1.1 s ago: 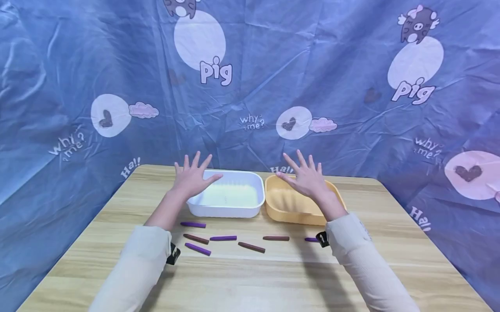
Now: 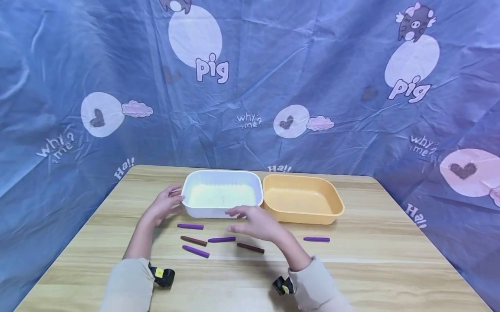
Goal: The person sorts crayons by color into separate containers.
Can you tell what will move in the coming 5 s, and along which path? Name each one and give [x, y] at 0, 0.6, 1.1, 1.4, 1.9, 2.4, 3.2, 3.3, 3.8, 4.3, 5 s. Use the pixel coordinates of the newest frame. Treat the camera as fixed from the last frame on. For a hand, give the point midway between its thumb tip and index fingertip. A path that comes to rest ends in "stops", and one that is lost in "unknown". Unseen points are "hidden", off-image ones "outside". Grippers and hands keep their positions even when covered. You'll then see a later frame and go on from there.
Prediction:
purple crayon: [222, 239] [220, 240] [220, 239] [219, 239] [219, 235] [222, 218] [226, 190] [227, 187] [223, 180] [227, 178] [227, 187]
right hand: [230, 223] [232, 241] [231, 243] [230, 242] [231, 237] [235, 220] [236, 194] [236, 191] [233, 183] [237, 180] [235, 189]

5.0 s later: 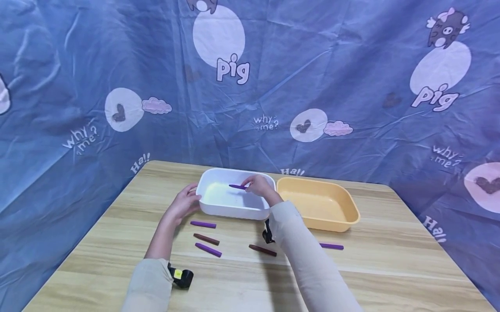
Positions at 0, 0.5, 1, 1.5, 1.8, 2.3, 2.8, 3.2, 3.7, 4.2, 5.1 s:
purple crayon: [209, 250] [209, 250] [209, 250] [209, 250] [209, 250] [209, 250] [207, 249] [207, 249] [209, 246] [222, 227] [238, 193]
right hand: [247, 190] [247, 195] [251, 194] [240, 197] [231, 226] [219, 255] [215, 257] [217, 255] [220, 250] [233, 232] [249, 197]

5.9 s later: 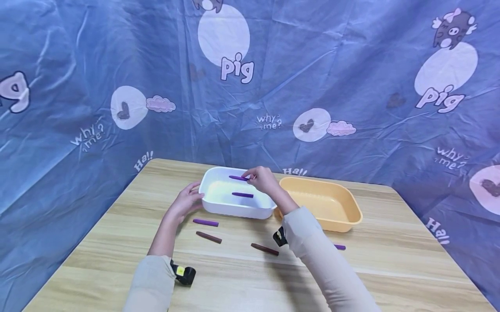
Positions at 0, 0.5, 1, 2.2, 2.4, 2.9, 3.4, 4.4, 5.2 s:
purple crayon: [240, 179] [244, 179] [245, 186] [245, 192] stops
right hand: [250, 180] [254, 181] [255, 189] [269, 183] [283, 191] [339, 215] [351, 235] [345, 248] [345, 247]

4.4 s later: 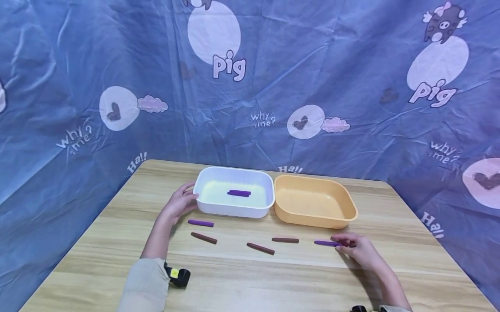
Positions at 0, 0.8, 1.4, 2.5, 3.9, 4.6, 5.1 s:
purple crayon: [327, 244] [328, 240] [327, 234] [320, 220] [273, 182] [247, 179] [239, 187]
right hand: [342, 245] [341, 245] [341, 238] [333, 225] [285, 184] [258, 181] [249, 188]

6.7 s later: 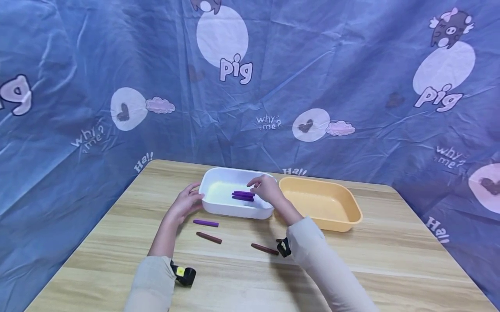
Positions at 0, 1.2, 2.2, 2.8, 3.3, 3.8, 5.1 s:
purple crayon: [205, 223] [205, 223] [205, 221] [205, 222] [204, 223] [213, 209] [239, 189]
right hand: [254, 189] [230, 218] [214, 224] [214, 226] [215, 226] [226, 213] [251, 191]

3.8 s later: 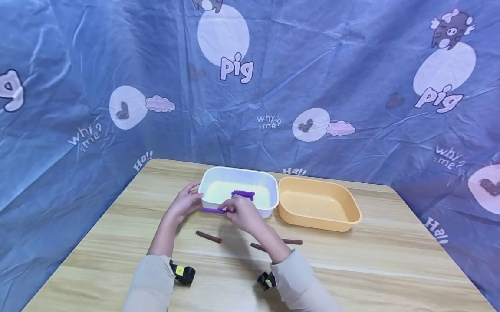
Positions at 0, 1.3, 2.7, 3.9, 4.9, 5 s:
purple crayon: [214, 211] [240, 190] [244, 197] [243, 204] stops
right hand: [226, 214] [252, 192] [253, 201] [326, 181] [363, 211] [364, 211]

